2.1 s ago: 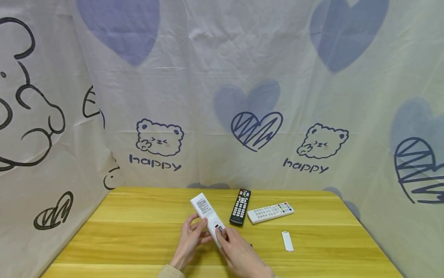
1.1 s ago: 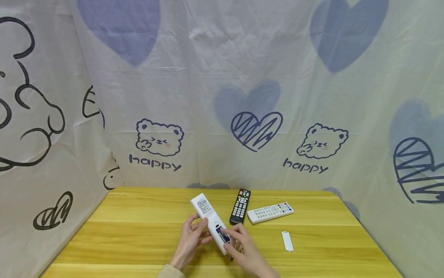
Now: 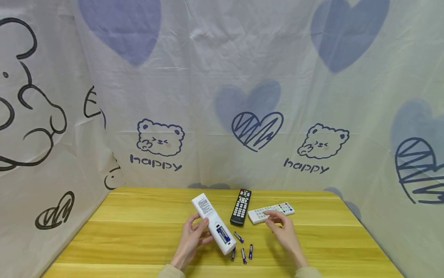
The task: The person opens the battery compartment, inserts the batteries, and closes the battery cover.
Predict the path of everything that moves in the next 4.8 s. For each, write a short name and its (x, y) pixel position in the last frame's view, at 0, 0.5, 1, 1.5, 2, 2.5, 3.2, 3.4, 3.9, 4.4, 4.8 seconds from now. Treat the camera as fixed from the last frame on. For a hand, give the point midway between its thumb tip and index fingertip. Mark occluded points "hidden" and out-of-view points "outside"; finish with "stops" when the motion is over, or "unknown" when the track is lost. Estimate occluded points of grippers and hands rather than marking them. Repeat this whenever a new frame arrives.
white battery cover: (288, 241) (288, 241) (288, 241) (288, 241) (288, 241) (288, 241) (287, 240) (287, 240) (285, 238) (282, 231) (276, 227)
right hand: (261, 213) (278, 222) (287, 229) (288, 231) (287, 233) (285, 233) (280, 231) (280, 230) (279, 227) (279, 219) (272, 214)

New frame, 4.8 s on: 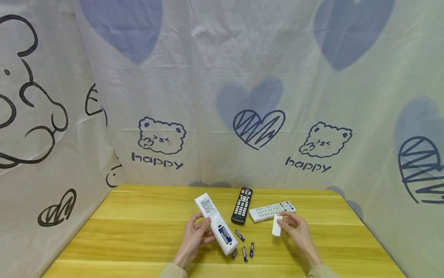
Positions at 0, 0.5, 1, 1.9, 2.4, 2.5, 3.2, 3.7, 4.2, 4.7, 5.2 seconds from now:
long white remote control: (216, 224) (216, 224) (220, 224) (225, 223) stops
white battery cover: (277, 225) (267, 222) (253, 224) (237, 230) (235, 234) stops
left hand: (208, 212) (208, 212) (212, 212) (217, 210) (218, 210) stops
right hand: (273, 213) (264, 210) (252, 213) (237, 217) (234, 220) (234, 220) (234, 220) (232, 222) (231, 224) stops

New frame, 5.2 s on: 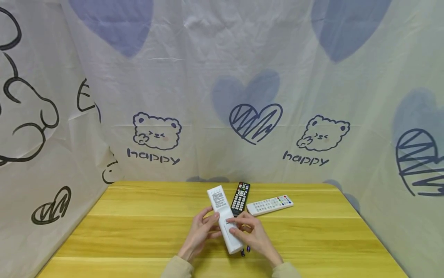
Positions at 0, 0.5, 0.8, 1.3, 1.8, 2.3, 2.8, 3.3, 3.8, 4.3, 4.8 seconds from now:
long white remote control: (225, 219) (227, 220) (226, 220) (228, 219) (224, 217) (214, 210) (198, 203) (185, 207) (179, 211) stops
left hand: (218, 206) (219, 207) (218, 206) (220, 208) (219, 205) (211, 198) (198, 193) (187, 196) (179, 199) (179, 199) (200, 198)
right hand: (227, 221) (229, 220) (228, 220) (229, 217) (231, 214) (238, 213) (244, 212) (246, 211) (247, 212) (247, 213) (251, 212)

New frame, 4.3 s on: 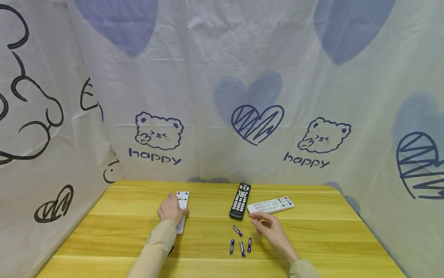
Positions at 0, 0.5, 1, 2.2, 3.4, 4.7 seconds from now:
black remote control: (240, 201) (240, 201) (240, 201) (228, 199) (218, 207) (207, 204)
left hand: (180, 199) (201, 198) (225, 207) (225, 207) (216, 208) (206, 195)

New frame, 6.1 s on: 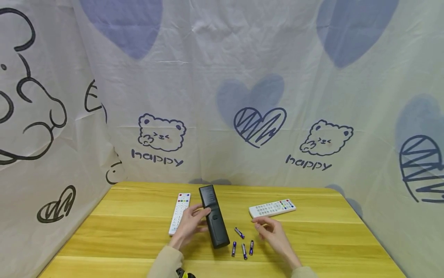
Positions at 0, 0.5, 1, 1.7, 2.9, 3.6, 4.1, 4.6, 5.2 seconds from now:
black battery cover: (219, 229) (219, 233) (222, 233) (223, 234) (223, 235) (229, 231) (243, 226) (253, 222) (266, 222)
right hand: (250, 218) (235, 221) (221, 219) (218, 223) (218, 225) (226, 222) (237, 220) (248, 218) (261, 219)

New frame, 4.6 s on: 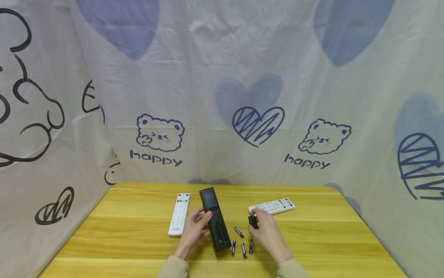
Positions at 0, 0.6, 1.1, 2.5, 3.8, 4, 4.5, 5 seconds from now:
black battery cover: (253, 222) (266, 222) (270, 224) hidden (275, 232) stops
right hand: (247, 218) (260, 218) (265, 220) (251, 227) (246, 236) (246, 237) (246, 238) (246, 234)

